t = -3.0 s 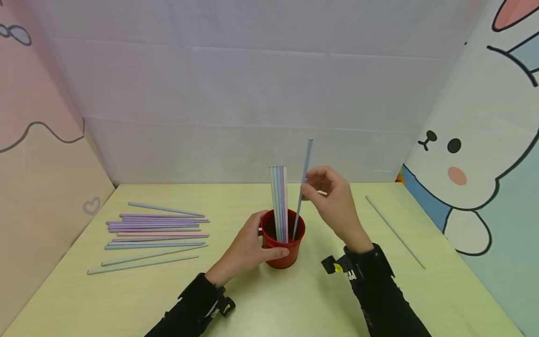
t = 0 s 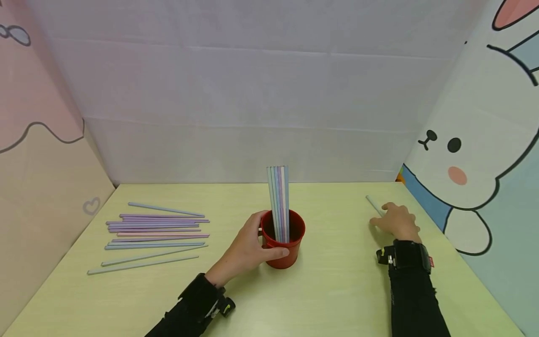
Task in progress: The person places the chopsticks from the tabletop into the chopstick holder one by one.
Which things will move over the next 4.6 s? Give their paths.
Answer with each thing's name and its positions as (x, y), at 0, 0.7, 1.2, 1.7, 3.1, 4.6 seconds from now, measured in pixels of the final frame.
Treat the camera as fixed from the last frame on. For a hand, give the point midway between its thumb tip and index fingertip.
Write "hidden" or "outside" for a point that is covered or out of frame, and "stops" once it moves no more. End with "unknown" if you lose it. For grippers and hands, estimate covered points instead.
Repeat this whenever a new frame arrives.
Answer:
pale green chopstick: (395, 231) (382, 229) (371, 203) (345, 169) (295, 205) (289, 204)
right hand: (378, 214) (376, 223) (365, 194) (345, 166) (296, 193) (288, 221)

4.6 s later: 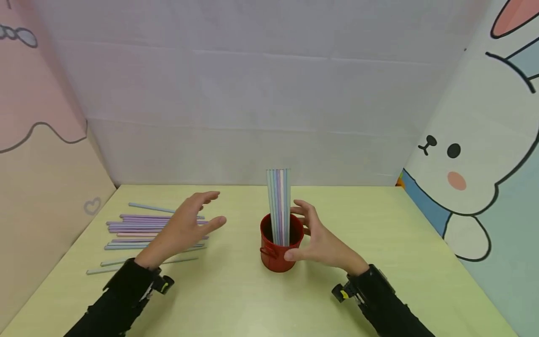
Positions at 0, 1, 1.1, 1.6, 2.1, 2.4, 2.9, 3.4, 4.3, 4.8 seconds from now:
pale green chopstick: (142, 266) (144, 266) (144, 267) (143, 268) (166, 266) (195, 270) (250, 271) (274, 271) (280, 273) (302, 194)
left hand: (221, 207) (150, 271) (148, 272) (137, 269) (155, 269) (185, 272) (243, 274) (263, 272) (263, 234) (266, 217)
right hand: (288, 224) (284, 230) (284, 232) (283, 235) (291, 227) (290, 230) (277, 264) (281, 276) (290, 272) (303, 212)

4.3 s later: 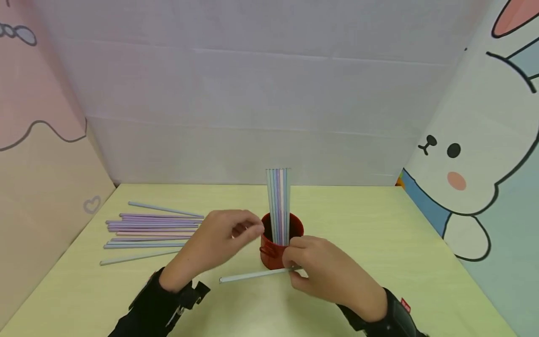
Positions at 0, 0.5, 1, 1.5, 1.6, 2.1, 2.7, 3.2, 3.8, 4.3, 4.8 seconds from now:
pale green chopstick: (280, 271) (302, 193) (302, 191) (297, 202) (294, 206) (289, 207) hidden hidden hidden hidden hidden
pale green chopstick: (154, 255) (154, 255) (154, 255) (154, 255) (154, 255) (154, 255) (154, 255) (152, 256) (153, 261) (192, 274) (243, 281)
left hand: (262, 233) (266, 216) (278, 230) (279, 233) (278, 232) (277, 232) (213, 235) (159, 258) (135, 262) (174, 278) (229, 283)
right hand: (290, 271) (303, 211) (299, 202) (295, 218) (295, 219) (296, 213) (297, 234) (273, 280) (267, 291) (270, 282) (264, 281)

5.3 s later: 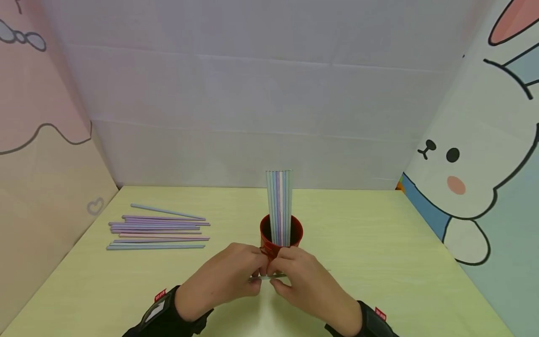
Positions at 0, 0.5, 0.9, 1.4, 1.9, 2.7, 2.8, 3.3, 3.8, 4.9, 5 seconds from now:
pale green chopstick: (269, 277) (273, 276) (288, 255) (312, 183) (301, 196) (294, 207) stops
blue chopstick: (156, 248) (156, 248) (156, 248) (156, 248) (156, 248) (156, 248) (156, 248) (156, 248) (156, 247) (175, 262) (184, 266)
left hand: (254, 278) (265, 276) (250, 213) (271, 227) (277, 233) (277, 234) (276, 235) (219, 227) (154, 250) (159, 267) (169, 270)
right hand: (270, 279) (274, 279) (291, 260) (308, 193) (299, 199) (295, 211) (297, 209) (296, 211) (293, 251) (284, 278) (282, 278)

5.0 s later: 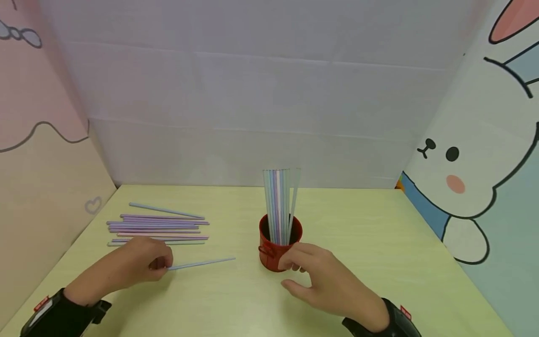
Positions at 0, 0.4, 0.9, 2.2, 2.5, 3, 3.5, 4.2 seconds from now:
blue chopstick: (183, 266) (236, 279) (264, 279) (304, 186) (306, 183) (301, 198) (298, 203) (298, 206)
left hand: (168, 270) (218, 281) (251, 282) (258, 224) (274, 231) (277, 233) (277, 233) (244, 231)
right hand: (281, 278) (264, 281) (268, 281) (301, 198) (301, 190) (298, 203) (294, 214) (305, 207)

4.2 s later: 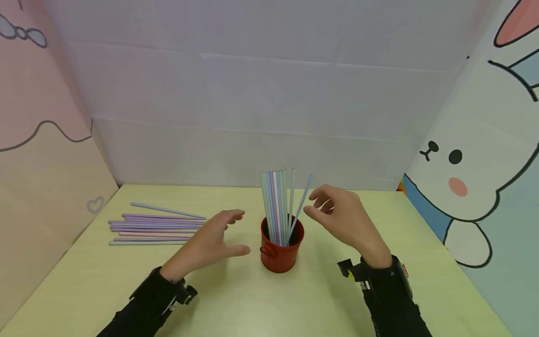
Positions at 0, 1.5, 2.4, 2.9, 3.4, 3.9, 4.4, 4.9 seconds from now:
pale green chopstick: (157, 243) (156, 256) (242, 279) (266, 277) (270, 277) (292, 247) (313, 183) (303, 200)
left hand: (246, 232) (144, 258) (228, 280) (254, 278) (262, 276) (258, 219) (278, 231) (278, 234)
right hand: (307, 208) (291, 274) (265, 280) (272, 277) (275, 279) (294, 255) (309, 191) (300, 204)

